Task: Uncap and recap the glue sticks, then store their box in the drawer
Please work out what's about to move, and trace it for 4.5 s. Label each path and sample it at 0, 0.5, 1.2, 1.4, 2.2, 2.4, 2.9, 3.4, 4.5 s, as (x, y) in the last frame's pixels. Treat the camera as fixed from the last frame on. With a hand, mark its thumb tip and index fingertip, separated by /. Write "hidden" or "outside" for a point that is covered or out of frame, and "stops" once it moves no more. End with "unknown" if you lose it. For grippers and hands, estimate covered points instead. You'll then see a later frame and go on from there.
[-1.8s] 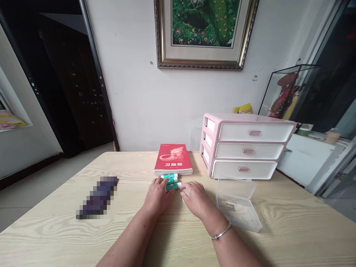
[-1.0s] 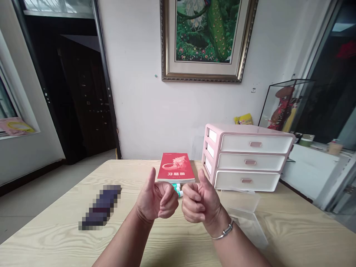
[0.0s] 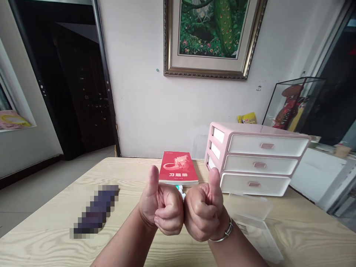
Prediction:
left hand: (153, 165)/(155, 210) (153, 166)/(157, 212) (154, 165)/(158, 208) (153, 165)/(158, 208) (152, 171)/(157, 220) (162, 175)/(161, 214) (178, 207)/(181, 196) (180, 205)/(180, 201) (186, 202)/(185, 209)
right hand: (208, 169)/(212, 209) (209, 169)/(216, 212) (209, 166)/(213, 206) (210, 167)/(214, 207) (216, 171)/(219, 219) (205, 171)/(206, 208) (197, 203)/(193, 200) (192, 217)/(187, 211) (197, 197)/(193, 189)

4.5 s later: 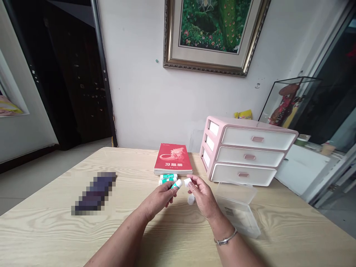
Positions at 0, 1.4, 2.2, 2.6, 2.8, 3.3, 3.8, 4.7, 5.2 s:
green and white glue stick: (175, 187) (175, 191) (175, 194) (175, 192) (175, 193) (178, 192) (179, 193) (166, 194) (181, 196)
white glue stick cap: (187, 182) (182, 187) (183, 191) (182, 190) (182, 190) (184, 190) (186, 191) (168, 186) (180, 187)
left hand: (179, 186)/(178, 193) (179, 193)/(178, 197) (181, 195)/(181, 199) (181, 194)/(181, 198) (181, 195)/(179, 199) (178, 196)/(179, 193) (180, 197)/(183, 191) (168, 180)/(166, 198) (175, 183)/(187, 189)
right hand: (190, 181)/(187, 176) (185, 189)/(182, 181) (182, 192)/(180, 188) (183, 188)/(179, 186) (183, 189)/(179, 188) (184, 183)/(184, 196) (185, 182)/(185, 196) (182, 188)/(180, 192) (183, 196)/(181, 181)

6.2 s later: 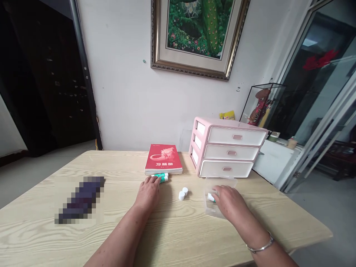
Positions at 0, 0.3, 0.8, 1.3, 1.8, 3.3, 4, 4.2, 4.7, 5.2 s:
green and white glue stick: (159, 179) (160, 182) (162, 190) (163, 181) (164, 188) (165, 191) (167, 191) (168, 191) (156, 190) (157, 190)
white glue stick cap: (181, 196) (181, 195) (179, 195) (175, 177) (175, 179) (173, 188) (173, 188) (174, 189) (159, 183) (160, 182)
left hand: (157, 186)/(161, 179) (158, 187)/(161, 180) (163, 191)/(163, 189) (166, 180)/(168, 184) (168, 185)/(168, 191) (171, 189)/(169, 196) (173, 193)/(173, 191) (174, 193)/(174, 192) (161, 176)/(157, 194) (157, 176)/(161, 189)
right hand: (214, 194)/(212, 193) (185, 198)/(184, 196) (178, 196)/(177, 196) (178, 174)/(174, 171) (178, 180)/(173, 173) (173, 184)/(173, 188) (173, 182)/(176, 189) (174, 181)/(178, 190) (173, 183)/(171, 192) (167, 190)/(165, 185)

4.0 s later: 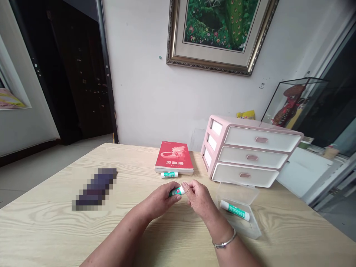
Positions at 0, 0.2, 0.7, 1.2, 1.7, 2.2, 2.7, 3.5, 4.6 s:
green and white glue stick: (176, 192) (178, 193) (165, 190) (166, 190) (195, 194) (237, 214) (237, 218) (238, 224) (238, 224)
green and white glue stick: (169, 174) (169, 174) (169, 174) (169, 174) (169, 174) (169, 174) (169, 174) (169, 180) (176, 187)
white glue stick cap: (183, 189) (184, 190) (168, 182) (169, 181) (191, 184) (225, 207) (225, 211) (225, 218) (225, 218)
white glue stick cap: (195, 195) (195, 195) (195, 195) (195, 195) (195, 195) (195, 195) (195, 195) (187, 187) (188, 181)
left hand: (182, 196)/(183, 194) (183, 196)/(184, 195) (171, 176)/(166, 195) (167, 175)/(170, 190) (173, 179)/(180, 172) (175, 179)/(178, 177) (168, 183)/(169, 178) (170, 186)/(171, 174) (182, 187)/(181, 188)
right hand: (183, 183)/(186, 191) (185, 182)/(188, 192) (183, 185)/(181, 194) (176, 191)/(175, 186) (194, 194)/(194, 181) (235, 217)/(231, 212) (207, 202)/(204, 196) (189, 187)/(186, 180) (189, 182)/(187, 175)

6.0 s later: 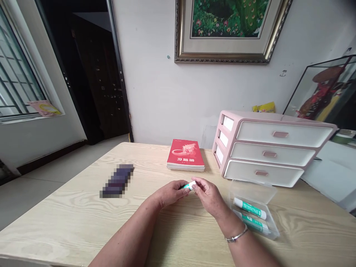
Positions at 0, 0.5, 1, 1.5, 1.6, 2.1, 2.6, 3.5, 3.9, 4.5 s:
green and white glue stick: (188, 186) (187, 186) (187, 186) (190, 185) (190, 186) (190, 184) (181, 188) (186, 191) (223, 201) (250, 209)
white glue stick cap: (193, 184) (193, 185) (193, 184) (195, 184) (195, 184) (195, 181) (183, 182) (188, 182) (213, 193) (239, 204)
left hand: (192, 190)/(188, 195) (191, 191)/(191, 194) (191, 188)/(190, 195) (191, 189)/(195, 183) (191, 189)/(194, 183) (193, 187)/(193, 189) (184, 175)/(182, 191) (188, 179)/(189, 189) (191, 183)/(196, 185) (190, 185)/(190, 193)
right hand: (193, 184)/(190, 178) (194, 185)/(191, 183) (194, 184)/(192, 181) (196, 178)/(195, 187) (196, 178)/(196, 188) (200, 178)/(197, 187) (197, 182)/(192, 189) (185, 191)/(185, 183) (216, 203)/(214, 191) (246, 213)/(245, 209)

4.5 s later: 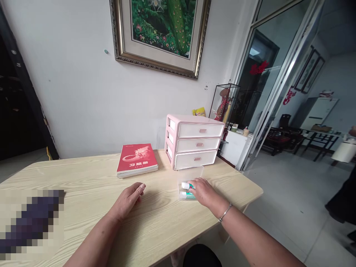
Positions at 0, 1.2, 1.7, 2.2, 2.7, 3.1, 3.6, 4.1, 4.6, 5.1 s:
green and white glue stick: (190, 195) (161, 197) (159, 199) (158, 199) (159, 198) (159, 198) (160, 201) (166, 202) stops
green and white glue stick: (191, 186) (161, 191) (159, 193) (158, 193) (158, 193) (159, 192) (160, 195) (165, 196) stops
white glue stick cap: (183, 195) (152, 200) (151, 202) (150, 202) (150, 200) (150, 200) (153, 203) (156, 205) stops
white glue stick cap: (185, 185) (152, 193) (151, 195) (150, 195) (151, 194) (151, 194) (153, 196) (156, 198) stops
clear plastic box with hinged lid: (190, 187) (159, 189) (156, 194) (156, 193) (157, 193) (157, 193) (158, 196) (163, 197) stops
left hand: (144, 185)/(146, 192) (153, 202)/(143, 172) (148, 207)/(150, 191) (150, 203)/(150, 193) (149, 206)/(150, 193) (149, 205)/(150, 192) (155, 207)/(153, 193) (158, 209)/(158, 189) stops

